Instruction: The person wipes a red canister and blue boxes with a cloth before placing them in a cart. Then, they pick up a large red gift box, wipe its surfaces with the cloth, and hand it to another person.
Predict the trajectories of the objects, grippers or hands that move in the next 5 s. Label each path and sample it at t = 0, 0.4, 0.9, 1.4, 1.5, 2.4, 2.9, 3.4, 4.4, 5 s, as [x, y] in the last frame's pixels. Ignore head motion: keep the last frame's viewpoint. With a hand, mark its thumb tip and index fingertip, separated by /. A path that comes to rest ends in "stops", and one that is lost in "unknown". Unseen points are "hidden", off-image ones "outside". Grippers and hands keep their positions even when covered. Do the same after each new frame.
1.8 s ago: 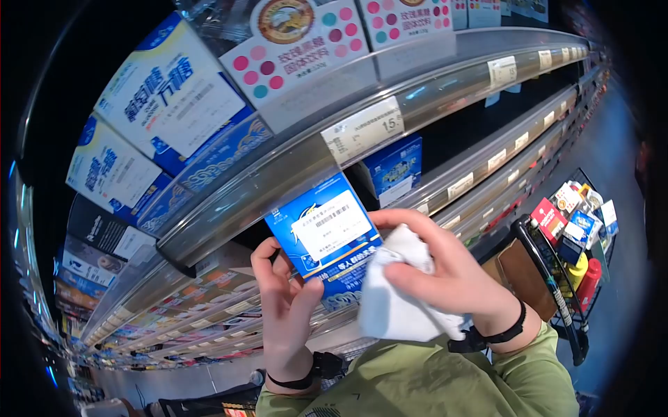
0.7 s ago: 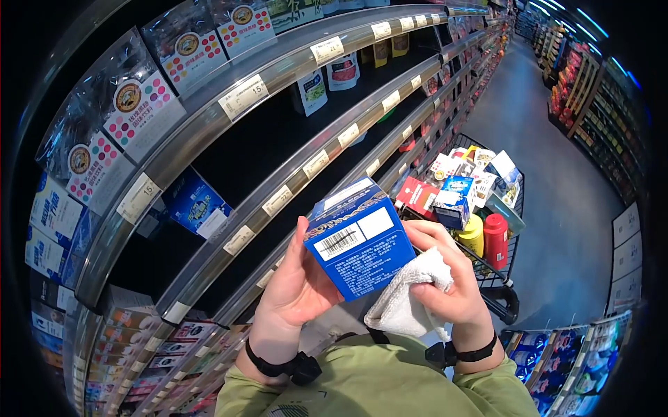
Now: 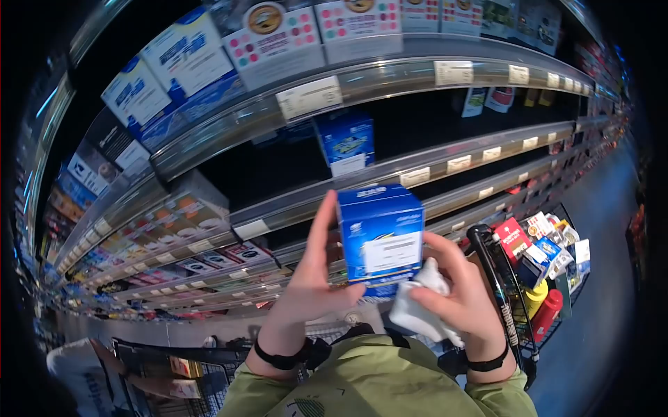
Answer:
blue box with white label: [380, 238] [257, 169] [311, 153] [367, 129] stops
blue box with white label: [348, 144] [348, 144] [359, 136] [415, 121] stops
blue box with white label: hidden hidden hidden hidden hidden [293, 145] [330, 188] [411, 214] [404, 206] [402, 210]
white cloth: [423, 305] [294, 226] [348, 191] [365, 184] [303, 204] [294, 196] [350, 251] [448, 280] hidden hidden
left hand: [368, 287]/[334, 195] [261, 203]/[214, 162] [299, 177]/[262, 136] [302, 156]/[276, 127] [273, 141]/[258, 126] [272, 150]/[268, 138] [313, 222]/[284, 195] [388, 216]/[376, 190] [404, 213]/[426, 186] [416, 222]/[438, 194]
right hand: [417, 291]/[427, 234] [285, 204]/[285, 163] [349, 160]/[374, 126] [370, 161]/[380, 123] [313, 172]/[320, 131] [290, 158]/[308, 128] [347, 219]/[360, 178] [467, 263]/[456, 226] [419, 271]/[472, 201] [443, 262]/[473, 189]

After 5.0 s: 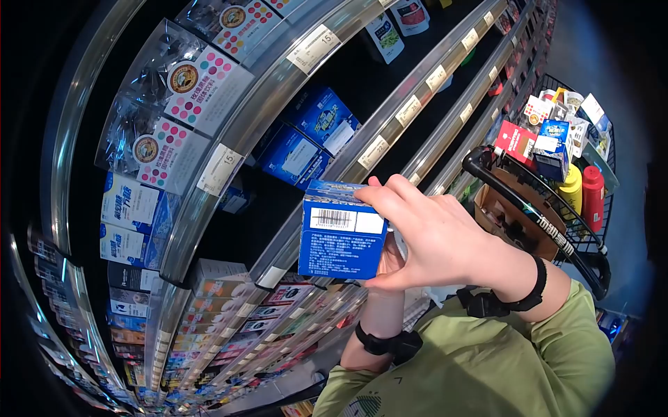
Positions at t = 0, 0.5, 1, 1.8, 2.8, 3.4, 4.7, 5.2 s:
blue box with white label: [342, 231] [342, 229] [376, 209] [577, 149] [588, 154] stops
white cloth: hidden hidden [476, 270] [592, 205] [360, 183] [540, 150] [576, 152] [629, 214]
left hand: [346, 246]/[367, 196] [349, 243]/[361, 197] [369, 218]/[383, 179] [585, 187]/[576, 160] [302, 214]/[273, 199] [415, 149]/[395, 122] [551, 199]/[547, 183] [619, 213]/[613, 177]
right hand: [376, 276]/[366, 194] [372, 272]/[362, 191] [415, 256]/[420, 170] [592, 156]/[589, 163] [337, 155]/[341, 118] [532, 107]/[530, 103] [585, 144]/[582, 127] [642, 206]/[637, 180]

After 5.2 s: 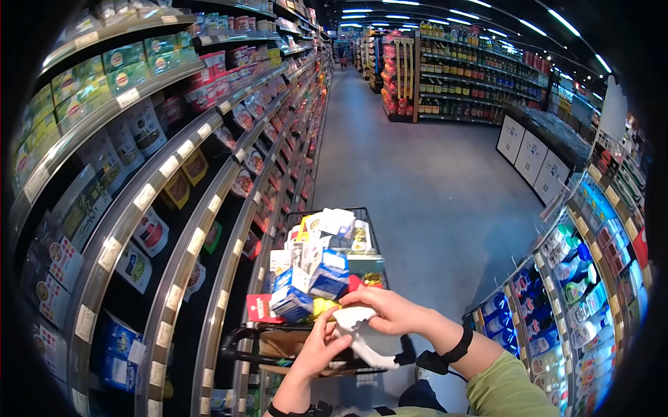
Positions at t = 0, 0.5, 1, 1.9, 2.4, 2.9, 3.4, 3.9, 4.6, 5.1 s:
blue box with white label: [330, 275] [330, 275] [330, 275] [379, 136] [383, 100] [378, 82] [354, 77] [353, 74] [359, 70] [351, 69]
white cloth: [362, 334] [478, 261] [448, 250] [411, 121] [391, 90] [383, 76] [360, 74] [359, 71] [359, 68] [354, 67]
left hand: [350, 340]/[334, 309] [454, 267]/[451, 261] [445, 250]/[426, 242] [377, 117]/[381, 123] [377, 87]/[380, 96] [377, 77]/[374, 72] [357, 71]/[352, 72] [354, 69]/[351, 70] [356, 67]/[355, 69] [351, 65]/[349, 68]
right hand: [373, 317]/[344, 309] [495, 248]/[481, 246] [448, 245]/[434, 244] [404, 121]/[395, 113] [387, 92]/[383, 87] [379, 76]/[378, 73] [357, 73]/[358, 72] [356, 70]/[355, 70] [358, 67]/[358, 68] [352, 66]/[352, 67]

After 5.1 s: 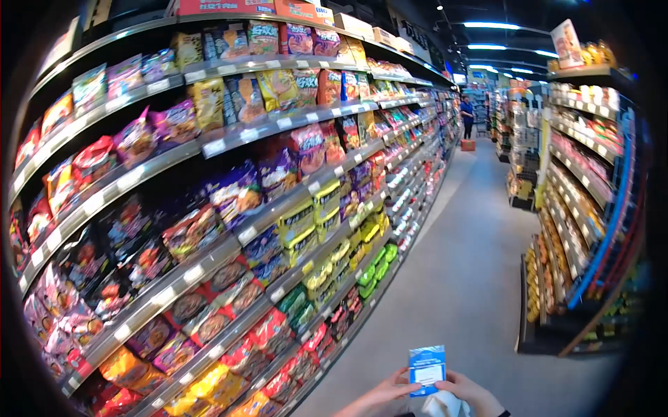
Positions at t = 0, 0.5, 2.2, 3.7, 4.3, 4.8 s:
blue box with white label: [427, 370] [504, 185] [484, 112] stops
white cloth: [444, 406] [513, 240] [483, 128] stops
left hand: [420, 386]/[408, 371] [501, 218]/[492, 225] [467, 133]/[466, 135] [476, 122]/[477, 123] stops
right hand: [438, 386]/[436, 377] [511, 225]/[504, 230] [484, 124]/[484, 125] stops

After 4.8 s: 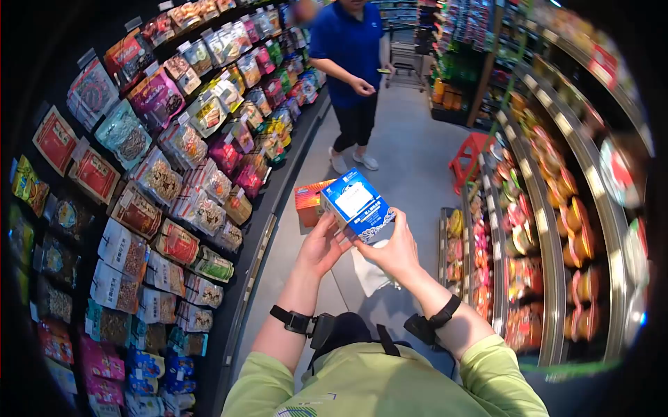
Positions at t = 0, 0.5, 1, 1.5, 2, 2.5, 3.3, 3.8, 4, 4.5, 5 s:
blue box with white label: [357, 206] [369, 137] [351, 129] [378, 57] stops
white cloth: [372, 273] [391, 203] [394, 179] [406, 194] [402, 251] [403, 251] [361, 125] [396, 126] [394, 129] [391, 135] [387, 142]
large red gift box: [312, 202] [312, 202] [312, 202] [312, 202] [312, 202] [334, 209] [332, 179] [333, 179] [343, 186] [333, 183] [297, 187]
left hand: [329, 213]/[341, 207] [313, 232]/[318, 228] [303, 335]/[302, 333] [291, 345]/[294, 343] [377, 364]/[382, 365] [408, 345]/[410, 346] [348, 253]/[355, 261] [320, 233]/[312, 227] [292, 245]/[293, 232] [308, 235]/[321, 230] [286, 234]/[295, 228]
right hand: [359, 245]/[392, 211] [378, 171]/[400, 161] [378, 152]/[386, 139] [403, 165]/[406, 161] [388, 245]/[381, 234] [383, 242]/[390, 243] [358, 156]/[354, 154] [365, 122]/[367, 121] [365, 121]/[367, 124] [364, 141]/[365, 144] [348, 137]/[343, 136]

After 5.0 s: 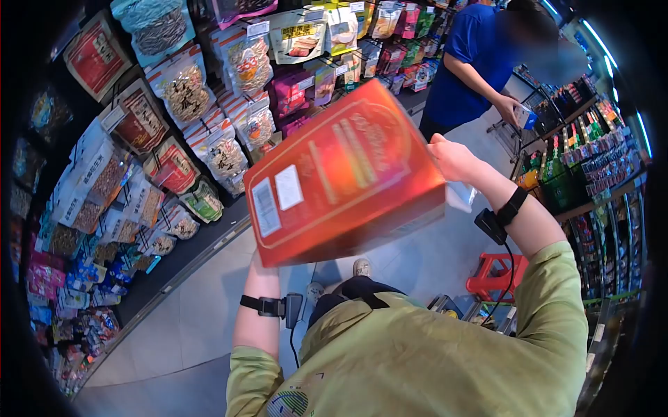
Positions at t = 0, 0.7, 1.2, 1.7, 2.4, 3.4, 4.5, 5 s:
white cloth: [460, 195] [477, 169] [466, 168] [454, 176] [365, 225] [341, 272] [356, 263] [359, 265]
large red gift box: [344, 177] [389, 182] [377, 216] [366, 204] [371, 202] [358, 231] [343, 227] [329, 209]
left hand: [296, 203]/[310, 200] [298, 225]/[332, 219] [292, 202]/[309, 192] [281, 190]/[304, 192] [248, 202]/[250, 201] [336, 248]/[336, 241] [319, 248]/[312, 244] [303, 230]/[294, 229]
right hand: [429, 158]/[425, 150] [458, 160]/[454, 156] [455, 161]/[452, 163] [455, 191]/[448, 188] [369, 191]/[360, 196] [338, 243]/[338, 243] [362, 237]/[362, 225] [355, 234]/[353, 227]

